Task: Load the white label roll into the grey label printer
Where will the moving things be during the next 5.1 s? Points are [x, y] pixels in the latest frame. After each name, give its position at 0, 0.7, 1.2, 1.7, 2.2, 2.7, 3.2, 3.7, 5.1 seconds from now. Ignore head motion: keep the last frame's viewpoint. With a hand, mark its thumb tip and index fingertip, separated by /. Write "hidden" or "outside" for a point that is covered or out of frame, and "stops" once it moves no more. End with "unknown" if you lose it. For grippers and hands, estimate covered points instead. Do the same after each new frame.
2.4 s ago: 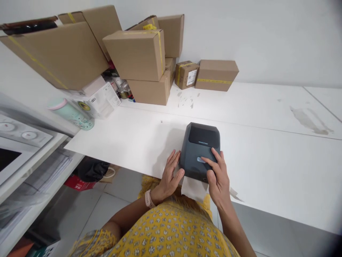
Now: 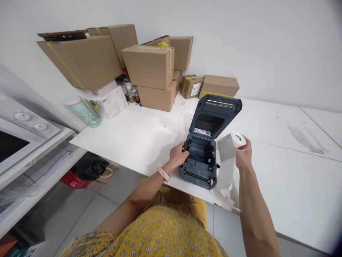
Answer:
wide white label roll: [237, 143] [226, 146] stops
narrow white label roll: [219, 167] [219, 167] [219, 167] [218, 168] [223, 158] [197, 154] stops
left hand: [186, 152]/[188, 143] [186, 152]/[189, 142] [186, 152]/[188, 142] [186, 152]/[189, 142] [186, 152]/[188, 142] [191, 152]/[189, 141] [194, 152]/[189, 142] [198, 161]/[186, 143] [197, 166]/[188, 143]
right hand: [228, 141]/[240, 135] [241, 149]/[248, 140] [236, 159]/[234, 158] [216, 169]/[213, 163] [220, 157]/[215, 155] [193, 154]/[191, 152] [193, 171]/[191, 159] [194, 179]/[191, 168] [227, 95]/[217, 101]

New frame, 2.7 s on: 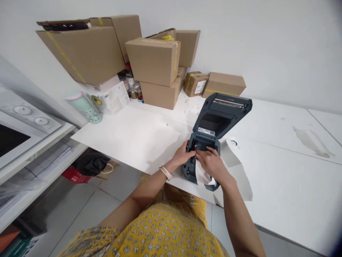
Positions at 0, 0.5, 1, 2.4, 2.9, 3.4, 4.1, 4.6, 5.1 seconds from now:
grey label printer: [207, 141] [208, 141] [210, 142] [205, 146] [199, 158] [201, 159] [204, 159] stops
left hand: [195, 152]/[193, 141] [197, 152]/[192, 141] [202, 161]/[190, 143] [201, 166]/[192, 143] [197, 182]/[183, 149] [195, 187]/[182, 152] [198, 167]/[181, 151] [192, 184]/[186, 178] [214, 197]/[214, 208]
right hand: [197, 154]/[194, 152] [197, 171]/[195, 159] [198, 180]/[195, 168] [239, 94]/[226, 100] [214, 170]/[210, 155] [206, 176]/[204, 165] [211, 165]/[206, 154] [212, 172]/[205, 164] [216, 176]/[205, 167]

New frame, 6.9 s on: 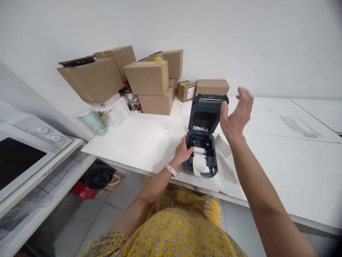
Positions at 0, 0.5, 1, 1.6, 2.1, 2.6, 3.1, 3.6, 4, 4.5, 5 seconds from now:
wide white label roll: [221, 139] [221, 139] [221, 139] [221, 139] [225, 139] [217, 134] [200, 142] stops
narrow white label roll: [199, 150] [197, 150] [233, 149] [221, 156] stops
left hand: [192, 147]/[187, 135] [190, 147]/[184, 134] [189, 147]/[185, 134] [189, 146]/[188, 135] [188, 147]/[187, 134] [188, 147]/[186, 135] [188, 147]/[185, 135] [187, 147]/[186, 134] [187, 146]/[187, 135] [188, 125]/[184, 118] unknown
right hand: [221, 106]/[230, 94] [198, 150]/[194, 147] [227, 152]/[229, 144] [229, 154]/[227, 145] [222, 142]/[222, 133] [219, 132]/[212, 128] [197, 150]/[194, 139] [192, 149]/[192, 138] [192, 169]/[190, 156] [189, 183]/[188, 168] [191, 186]/[187, 172]

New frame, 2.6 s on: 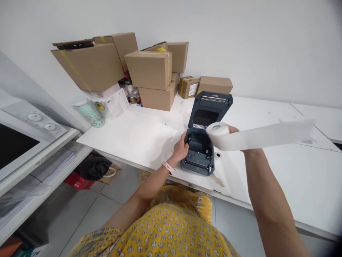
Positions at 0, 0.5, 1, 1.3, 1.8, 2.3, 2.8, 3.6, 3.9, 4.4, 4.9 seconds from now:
grey label printer: [203, 134] [203, 134] [203, 134] [203, 134] [203, 134] [203, 140] [204, 147] [201, 148] stops
wide white label roll: [218, 133] [199, 141] stops
left hand: [186, 144]/[186, 132] [186, 144]/[184, 132] [186, 144]/[185, 131] [186, 144]/[187, 132] [189, 122]/[185, 115] unknown
right hand: [220, 132]/[213, 127] [196, 149]/[194, 137] [191, 147]/[191, 136] [190, 167]/[188, 154] [186, 180]/[186, 166] [187, 184]/[184, 170] [188, 189]/[183, 179] [208, 172]/[209, 159] [209, 168]/[207, 155] [208, 168]/[207, 154] [203, 165]/[200, 154]

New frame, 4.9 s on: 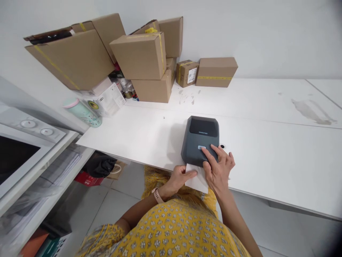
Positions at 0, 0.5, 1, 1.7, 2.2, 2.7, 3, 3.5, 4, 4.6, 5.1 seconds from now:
grey label printer: [201, 142] [201, 142] [201, 142] [201, 142] [203, 138] [204, 126] stops
wide white label roll: [199, 138] [199, 138] [199, 138] [199, 138] [199, 138] [199, 138] [199, 138] [199, 135] [220, 134] [244, 143] [240, 144]
left hand: [199, 172]/[195, 176] [199, 173]/[194, 178] [199, 173]/[195, 177] [185, 157]/[183, 144] [182, 137]/[186, 126] [188, 138]/[186, 126] [187, 138]/[187, 127] [185, 138]/[188, 128] [186, 138]/[186, 125] [186, 138]/[188, 126] [186, 138]/[189, 127]
right hand: [205, 160]/[202, 149] [204, 159]/[202, 148] [205, 157]/[202, 149] [204, 159]/[204, 148] [221, 135]/[228, 115] [238, 61]/[222, 75] [242, 62]/[230, 68] [196, 139]/[193, 129] [217, 144]/[215, 119] [236, 145]/[246, 133] [231, 153]/[232, 142]

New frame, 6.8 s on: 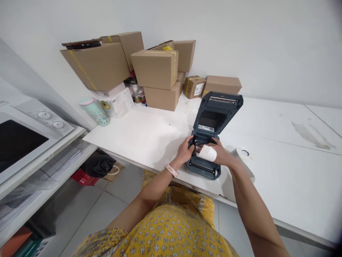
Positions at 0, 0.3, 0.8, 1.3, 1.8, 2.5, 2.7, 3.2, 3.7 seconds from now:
grey label printer: [207, 136] [207, 136] [207, 136] [207, 136] [207, 136] [207, 136] [208, 146] [209, 154] [206, 152]
left hand: [193, 146]/[194, 136] [193, 146]/[194, 136] [195, 146]/[194, 135] [195, 146]/[195, 135] [196, 146]/[195, 135] [192, 96]/[195, 95] [199, 86]/[212, 93] [192, 132]/[208, 132] [199, 155]/[205, 148]
right hand: [204, 154]/[198, 151] [202, 155]/[199, 154] [198, 158]/[200, 155] [200, 166]/[198, 154] [197, 177]/[197, 162] [233, 163]/[232, 149] [266, 108]/[256, 96] [245, 149]/[219, 138] [218, 161]/[210, 151]

